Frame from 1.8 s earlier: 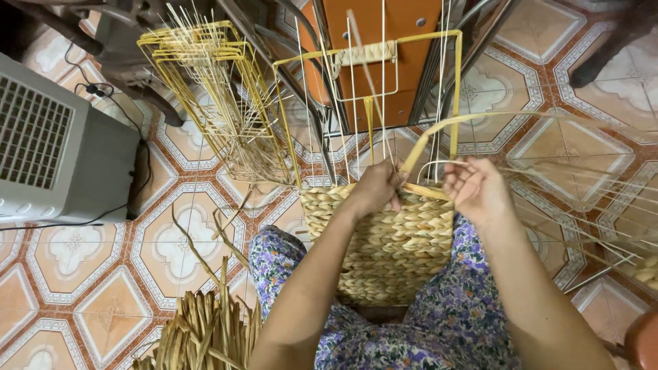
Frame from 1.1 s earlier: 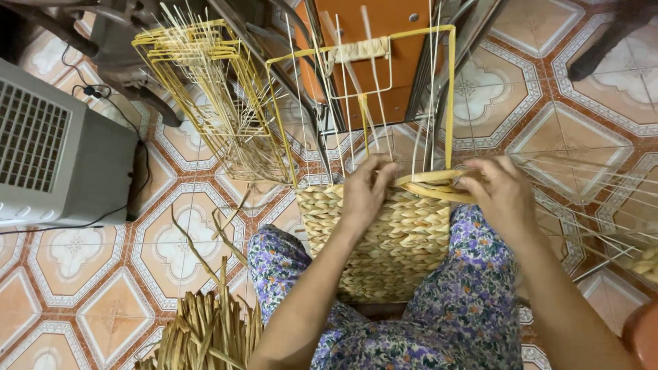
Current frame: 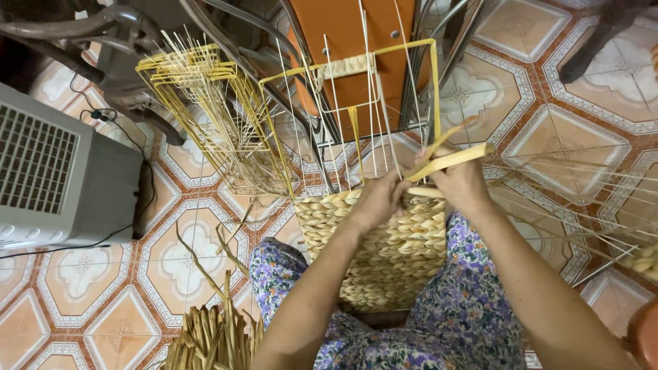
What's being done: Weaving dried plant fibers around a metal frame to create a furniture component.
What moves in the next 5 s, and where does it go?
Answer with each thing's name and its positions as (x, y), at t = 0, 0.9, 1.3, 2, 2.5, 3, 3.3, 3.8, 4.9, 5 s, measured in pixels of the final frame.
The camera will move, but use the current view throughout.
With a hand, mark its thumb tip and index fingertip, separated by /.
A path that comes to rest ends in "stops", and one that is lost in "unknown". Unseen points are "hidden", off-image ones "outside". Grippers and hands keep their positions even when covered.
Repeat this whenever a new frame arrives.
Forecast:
yellow metal frame with woven panel: (382, 242) (382, 238) (385, 241) (382, 242) (377, 246) (379, 245) (380, 244) (390, 243) (365, 230) (362, 225)
dried fiber weaving strands: (432, 168) (435, 190) (434, 190) (428, 167) (425, 180) (438, 195) (443, 192) (451, 181) (423, 141) (428, 141)
left hand: (410, 183)/(410, 180) (404, 167)/(405, 167) (417, 174)/(417, 170) (417, 179)/(417, 173) (414, 177)/(415, 180) (429, 181)/(435, 179) (402, 168)/(406, 166) (442, 187)/(434, 175) (424, 165)/(416, 169) (424, 158)/(416, 164)
right hand: (426, 163)/(425, 159) (455, 185)/(456, 180) (448, 207)/(449, 200) (430, 169)/(425, 163) (484, 163)/(477, 164) (458, 192)/(456, 183) (469, 186)/(471, 179) (467, 180)/(464, 168) (434, 154)/(428, 149) (445, 153)/(441, 144)

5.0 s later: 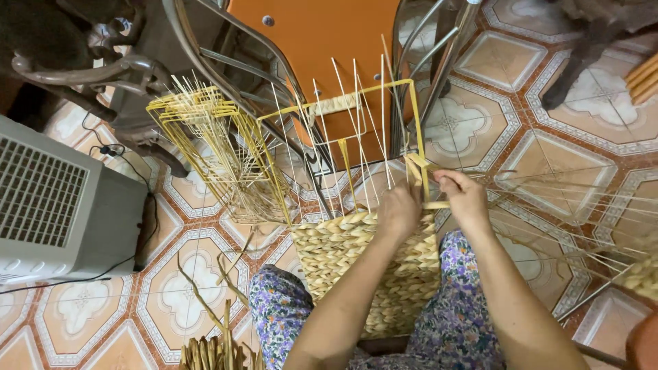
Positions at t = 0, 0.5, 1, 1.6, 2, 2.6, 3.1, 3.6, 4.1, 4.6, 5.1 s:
yellow metal frame with woven panel: (362, 252) (384, 259) (382, 264) (402, 274) (396, 270) (388, 266) (398, 265) (358, 251) (391, 267) (387, 268) (392, 271)
dried fiber weaving strands: (422, 170) (444, 198) (458, 210) (433, 176) (401, 190) (399, 206) (398, 220) (401, 250) (430, 220) (410, 224) (415, 230)
left hand: (418, 186)/(411, 191) (420, 187)/(425, 192) (390, 176)/(395, 167) (441, 204)/(433, 199) (437, 190)/(434, 196) (424, 190)/(415, 189) (405, 219)/(397, 207) (397, 252)/(412, 241) (419, 200)/(417, 196) (419, 191)/(428, 168) (407, 208)/(398, 189)
right hand: (439, 180)/(435, 172) (462, 180)/(457, 175) (512, 196)/(504, 195) (461, 195)/(443, 172) (447, 208)/(444, 203) (439, 202)/(430, 197) (435, 211)/(433, 188) (420, 202)/(420, 194) (435, 196)/(430, 185) (424, 198)/(421, 189) (425, 200)/(420, 195)

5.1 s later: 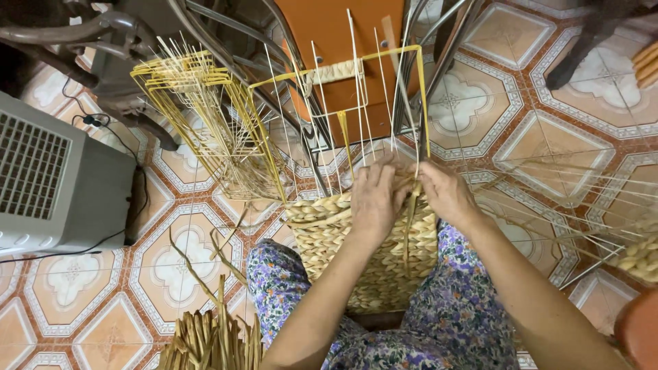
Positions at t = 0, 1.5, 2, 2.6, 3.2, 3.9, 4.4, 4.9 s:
yellow metal frame with woven panel: (387, 247) (378, 241) stops
dried fiber weaving strands: (411, 206) (408, 159) (395, 196) (391, 182) (378, 152) (383, 195) (377, 195) (385, 189)
left hand: (404, 183)/(395, 163) (402, 172)/(400, 164) (370, 179)/(372, 178) (379, 190)/(377, 174) (392, 156)/(392, 147) (370, 188)/(362, 180) (349, 200)/(351, 193) (381, 206)/(368, 177)
right hand: (421, 175)/(416, 170) (415, 171)/(412, 165) (408, 176)/(404, 170) (401, 182)/(399, 174) (406, 169)/(409, 162) (398, 178)/(396, 167) (402, 177)/(395, 170) (394, 170)/(394, 168)

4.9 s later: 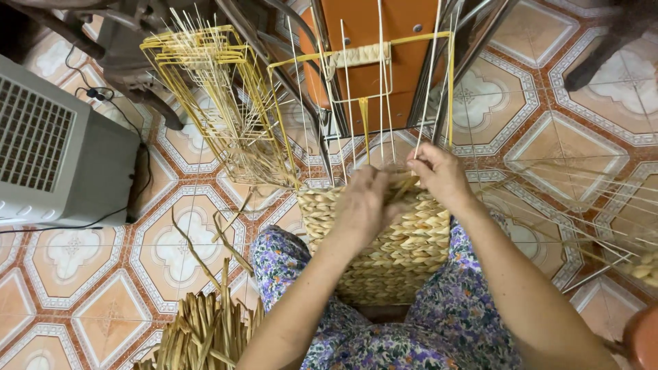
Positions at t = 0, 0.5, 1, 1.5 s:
yellow metal frame with woven panel: (385, 236) (380, 232) (376, 238) (370, 237)
dried fiber weaving strands: (399, 185) (387, 176) (408, 163) (380, 195)
left hand: (394, 202)/(384, 172) (390, 178)/(384, 171) (406, 172)/(406, 169) (362, 191)/(357, 187)
right hand: (410, 167)/(409, 165) (401, 178)/(398, 170) (412, 169)/(408, 163) (399, 173)/(397, 169)

